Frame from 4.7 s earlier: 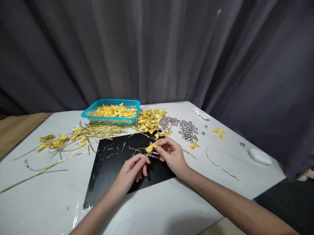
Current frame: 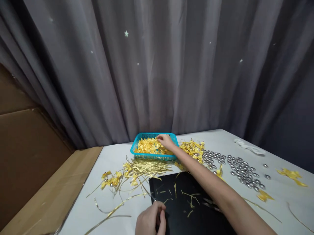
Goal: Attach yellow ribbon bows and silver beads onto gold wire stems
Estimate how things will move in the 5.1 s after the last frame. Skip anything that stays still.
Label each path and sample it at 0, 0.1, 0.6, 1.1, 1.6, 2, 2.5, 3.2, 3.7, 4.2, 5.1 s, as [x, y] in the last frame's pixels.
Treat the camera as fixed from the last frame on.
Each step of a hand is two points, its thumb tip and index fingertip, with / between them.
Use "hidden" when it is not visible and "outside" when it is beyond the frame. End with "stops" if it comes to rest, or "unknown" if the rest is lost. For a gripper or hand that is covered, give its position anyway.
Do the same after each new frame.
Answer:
yellow ribbon bow: hidden hidden [167, 204] [165, 209] [167, 215] [172, 221] [172, 219] [169, 219] [171, 220] [170, 223] [170, 220]
right hand: [154, 138]/[154, 136] [156, 137]/[157, 134] [170, 195]/[167, 196] [170, 212]/[163, 211] [171, 212]/[166, 211] [177, 222]/[173, 220] [173, 218]/[172, 218] [174, 218]/[164, 209] [174, 218]/[170, 219] [174, 219]/[171, 223] [174, 215]/[175, 220]

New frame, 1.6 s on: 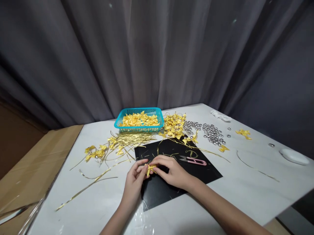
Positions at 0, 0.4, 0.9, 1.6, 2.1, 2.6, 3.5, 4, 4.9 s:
left hand: [149, 164]/[151, 162] [151, 174]/[153, 177] [149, 175]/[151, 176] [152, 171]/[151, 172] [150, 174]/[154, 171] [149, 176]/[150, 177] [147, 171]/[148, 176] [146, 168]/[146, 172] [147, 167]/[144, 169]
right hand: [154, 167]/[150, 167] [159, 174]/[156, 173] [156, 172]/[154, 172] [156, 171]/[148, 167] [156, 171]/[153, 173] [156, 172]/[154, 175] [156, 170]/[157, 172] [146, 168]/[150, 174] [162, 157]/[160, 157]

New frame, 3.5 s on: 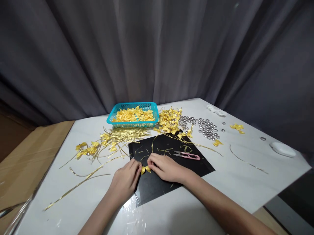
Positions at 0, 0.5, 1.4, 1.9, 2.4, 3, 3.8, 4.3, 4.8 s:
yellow ribbon bow: [146, 169] [143, 162] [141, 165] [144, 170] stops
short gold wire piece: [165, 151] [165, 151] [165, 153] [164, 155] [163, 162] [165, 180] hidden hidden hidden
left hand: [140, 167]/[141, 172] [139, 165]/[139, 168] [139, 163]/[137, 166] [141, 169]/[142, 171] [154, 185]/[162, 176] [154, 186]/[159, 181] [164, 198]/[168, 194] [161, 198]/[167, 194] [187, 231]/[195, 211]
right hand: [149, 166]/[150, 168] [139, 164]/[143, 170] [156, 153]/[154, 153] [170, 161]/[166, 159] [168, 189]/[162, 183] [181, 206]/[171, 195] outside outside [200, 234]/[191, 232]

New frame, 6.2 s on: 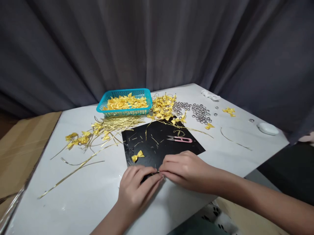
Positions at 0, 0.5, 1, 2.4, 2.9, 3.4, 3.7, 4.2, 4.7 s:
short gold wire piece: [158, 172] [156, 175] hidden [158, 169] [154, 167] [156, 155] [159, 149] [153, 168] [155, 162]
left hand: [156, 177]/[161, 174] [149, 183]/[159, 178] [148, 192]/[162, 184] [155, 170]/[155, 164] [155, 165]/[155, 173] [160, 184]/[162, 190] [162, 188]/[159, 194] [158, 170]/[157, 181] [148, 167]/[142, 179]
right hand: [163, 171]/[161, 173] [162, 174]/[160, 178] [165, 178]/[162, 183] [161, 164]/[159, 166] [158, 162]/[156, 165] [162, 153]/[160, 156] [164, 148]/[163, 150] [157, 166]/[156, 170] [168, 156]/[165, 161]

